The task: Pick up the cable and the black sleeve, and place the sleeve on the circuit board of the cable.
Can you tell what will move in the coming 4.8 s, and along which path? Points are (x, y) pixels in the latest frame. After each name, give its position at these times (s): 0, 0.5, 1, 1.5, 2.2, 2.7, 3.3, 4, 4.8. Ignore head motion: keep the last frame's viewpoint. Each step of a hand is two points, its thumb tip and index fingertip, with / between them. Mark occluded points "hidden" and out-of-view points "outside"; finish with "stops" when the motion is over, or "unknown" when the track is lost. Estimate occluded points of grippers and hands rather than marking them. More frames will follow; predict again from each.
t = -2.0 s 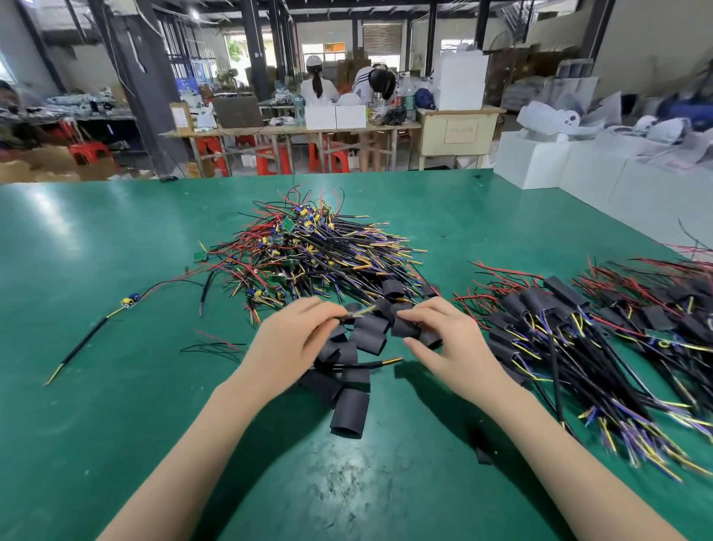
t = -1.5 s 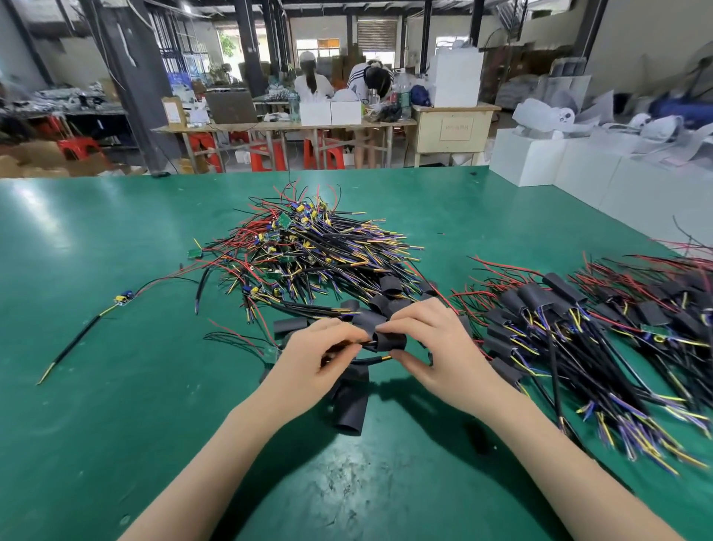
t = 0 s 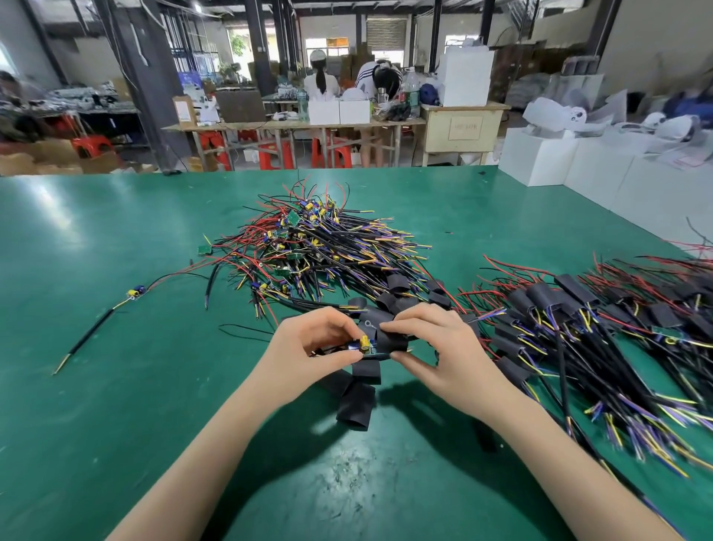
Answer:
cable with circuit board: (361, 345) (362, 342) (366, 344) (367, 345) (372, 349) (369, 349) (369, 341) (375, 352) (379, 352)
black sleeve: (390, 340) (388, 347) (387, 347) (389, 350) (392, 350) (390, 352) (387, 346) (395, 354) (395, 356)
left hand: (357, 355)/(357, 338) (356, 348)/(367, 328) (356, 349)/(364, 337) (357, 345)/(367, 336) (361, 354)/(368, 342) (360, 360)/(367, 341) (366, 354)/(364, 338) (372, 365)/(372, 347) (374, 360)/(368, 353)
right hand: (391, 354)/(383, 327) (388, 359)/(377, 334) (388, 356)/(377, 330) (392, 362)/(375, 333) (395, 362)/(384, 331) (392, 363)/(379, 333) (377, 357)/(381, 326) (375, 371)/(375, 335) (380, 363)/(392, 351)

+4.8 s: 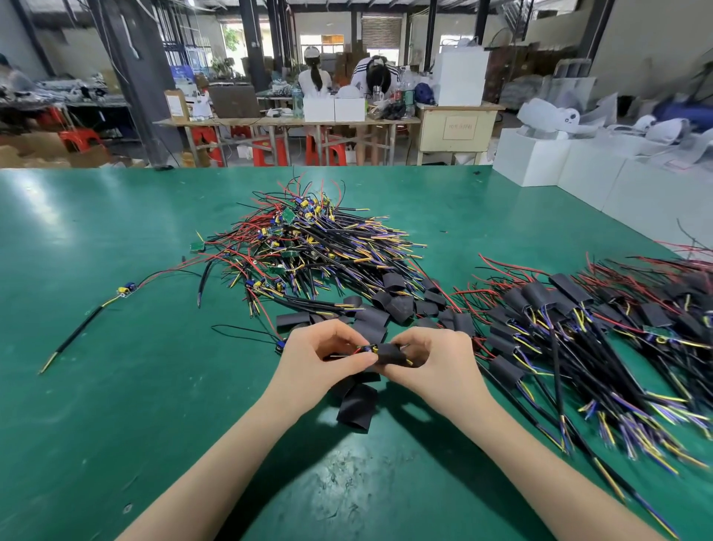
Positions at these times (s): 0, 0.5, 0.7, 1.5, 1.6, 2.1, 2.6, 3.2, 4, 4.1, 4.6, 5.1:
cable with circuit board: (374, 350) (364, 332) (366, 334) (361, 329) (361, 331) (362, 339) (362, 343) (365, 363) (365, 336) (366, 337) (367, 336) (374, 341)
black sleeve: (391, 355) (379, 329) (382, 330) (376, 326) (376, 328) (374, 339) (377, 341) (379, 364) (374, 336) (374, 337) (378, 332) (377, 340)
left hand: (370, 359)/(363, 352) (353, 340)/(356, 329) (358, 344)/(355, 323) (353, 339)/(350, 326) (353, 340)/(351, 330) (354, 343)/(352, 333) (354, 347)/(351, 327) (360, 387)/(369, 358) (354, 347)/(354, 339) (354, 346)/(357, 338) (359, 343)/(362, 325) (369, 360)/(361, 343)
right hand: (375, 362)/(388, 350) (402, 332)/(386, 324) (401, 333)/(386, 316) (395, 336)/(386, 314) (395, 337)/(386, 317) (390, 345)/(377, 328) (386, 355)/(380, 324) (406, 358)/(395, 365) (390, 350)/(385, 330) (389, 349)/(382, 328) (392, 340)/(382, 317) (392, 337)/(378, 318)

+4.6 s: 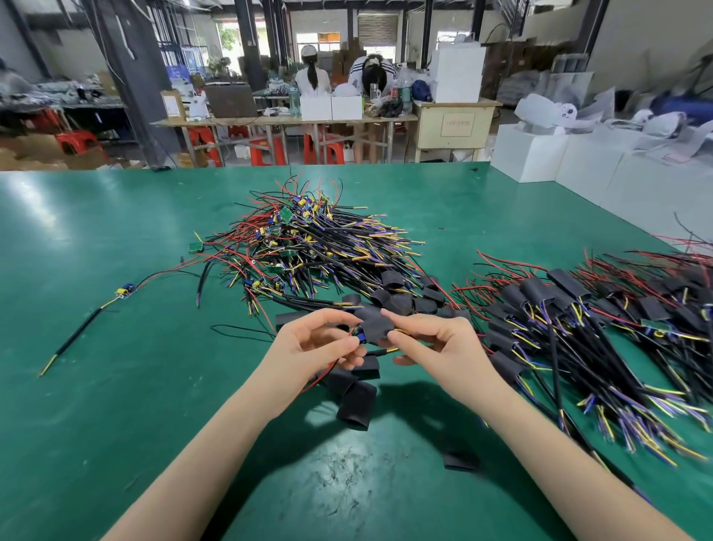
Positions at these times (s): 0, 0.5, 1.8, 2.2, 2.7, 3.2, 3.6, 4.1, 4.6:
cable with circuit board: (365, 334) (372, 339) (378, 342) (377, 356) (389, 335) (385, 322) (382, 325) (372, 333) (376, 332)
black sleeve: (377, 329) (376, 338) (381, 342) (381, 356) (392, 335) (385, 322) (382, 325) (372, 333) (376, 332)
left hand: (357, 341)/(360, 323) (368, 357)/(360, 340) (373, 361)/(376, 334) (369, 346)/(371, 358) (352, 331)/(348, 322) (368, 342)/(366, 317) (368, 347)/(366, 325) (363, 340)/(361, 325) (353, 341)/(363, 324)
right hand: (390, 338)/(380, 315) (390, 334)/(376, 316) (389, 347)/(390, 349) (385, 356)/(378, 349) (394, 334)/(392, 333) (389, 326)/(390, 316) (388, 330)/(386, 319) (383, 340)/(377, 326) (389, 330)/(384, 315)

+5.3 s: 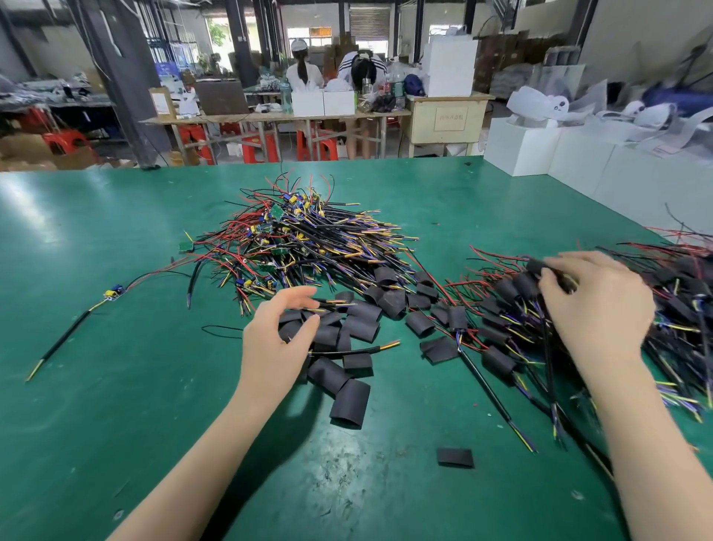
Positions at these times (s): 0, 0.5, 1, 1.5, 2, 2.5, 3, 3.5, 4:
cable with circuit board: hidden hidden hidden (317, 272) (268, 225) (291, 329) stops
black sleeve: (358, 365) (358, 365) (358, 365) (358, 365) (358, 365) (358, 365) (370, 373) (381, 371) (405, 328)
left hand: (312, 320)/(316, 292) (306, 297)/(305, 270) (295, 273)/(313, 251) (320, 268)/(319, 267) (273, 222)/(285, 204) (309, 325)/(320, 317) (317, 329)/(326, 329) stops
right hand: (552, 270)/(553, 261) (453, 325)/(432, 308) (440, 359)/(420, 343) (428, 357)/(420, 337) (426, 351)/(420, 330) (364, 374)/(353, 357) (370, 377)/(361, 348) (371, 379)/(371, 352) (400, 338)/(398, 327)

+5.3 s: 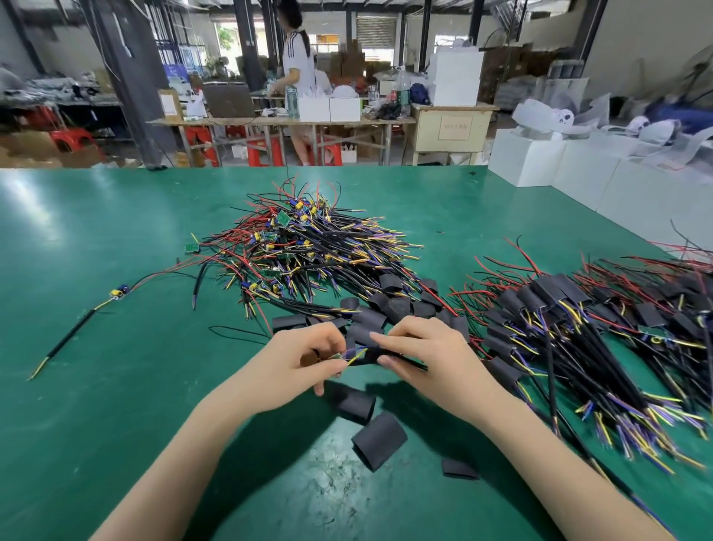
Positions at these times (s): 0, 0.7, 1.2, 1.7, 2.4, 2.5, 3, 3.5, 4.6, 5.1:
cable with circuit board: (343, 356) (337, 350) (349, 350) (362, 353) (362, 347) (360, 347) (368, 348) (383, 317) (558, 280) (558, 280)
black sleeve: (379, 352) (381, 350) (384, 344) (388, 338) (383, 350) (380, 349) (374, 348) (383, 317) (558, 280) (558, 280)
black sleeve: (379, 441) (379, 441) (379, 441) (379, 441) (379, 441) (379, 441) (379, 441) (379, 441) (385, 456) (382, 411)
left hand: (343, 363)/(339, 360) (342, 362)/(349, 350) (360, 362)/(363, 337) (360, 352)/(373, 364) (359, 363)/(357, 341) (356, 362)/(357, 341) (350, 352)/(359, 337) (337, 319)/(341, 294) (282, 290)/(284, 270) (310, 276)/(316, 264)
right hand: (381, 358)/(373, 336) (380, 368)/(369, 329) (377, 360)/(378, 337) (385, 352)/(382, 321) (379, 366)/(379, 338) (376, 365)/(378, 336) (370, 363)/(369, 333) (386, 325)/(384, 293) (395, 467)/(372, 431) (387, 421)/(382, 397)

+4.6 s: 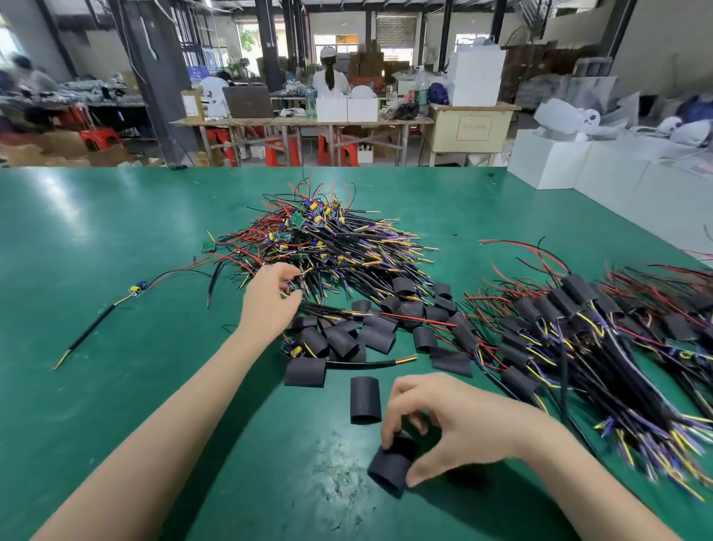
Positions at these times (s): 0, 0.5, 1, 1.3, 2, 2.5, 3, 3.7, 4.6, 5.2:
cable with circuit board: hidden (326, 277) (233, 273) (300, 321) (338, 363) (319, 376) (345, 362) (365, 354) (364, 356) (447, 293)
black sleeve: (392, 464) (391, 418) (411, 376) (439, 337) (412, 354) (417, 356) (402, 356) (394, 351) (386, 357) (449, 293)
left hand: (294, 291)/(297, 271) (322, 277)/(329, 265) (319, 264)/(323, 272) (323, 313)/(335, 329) (360, 352)/(380, 338) (344, 400)/(342, 364) (370, 378)/(365, 359) (366, 360)/(360, 348) (352, 363)/(353, 333) (331, 316)/(337, 310)
right hand: (403, 476)/(380, 438) (396, 428)/(391, 404) (406, 394)/(408, 364) (434, 349)/(435, 334) (408, 376)/(411, 342) (414, 376)/(417, 348) (401, 376)/(404, 346) (395, 364)/(394, 335) (386, 373)/(384, 343) (448, 301)/(457, 276)

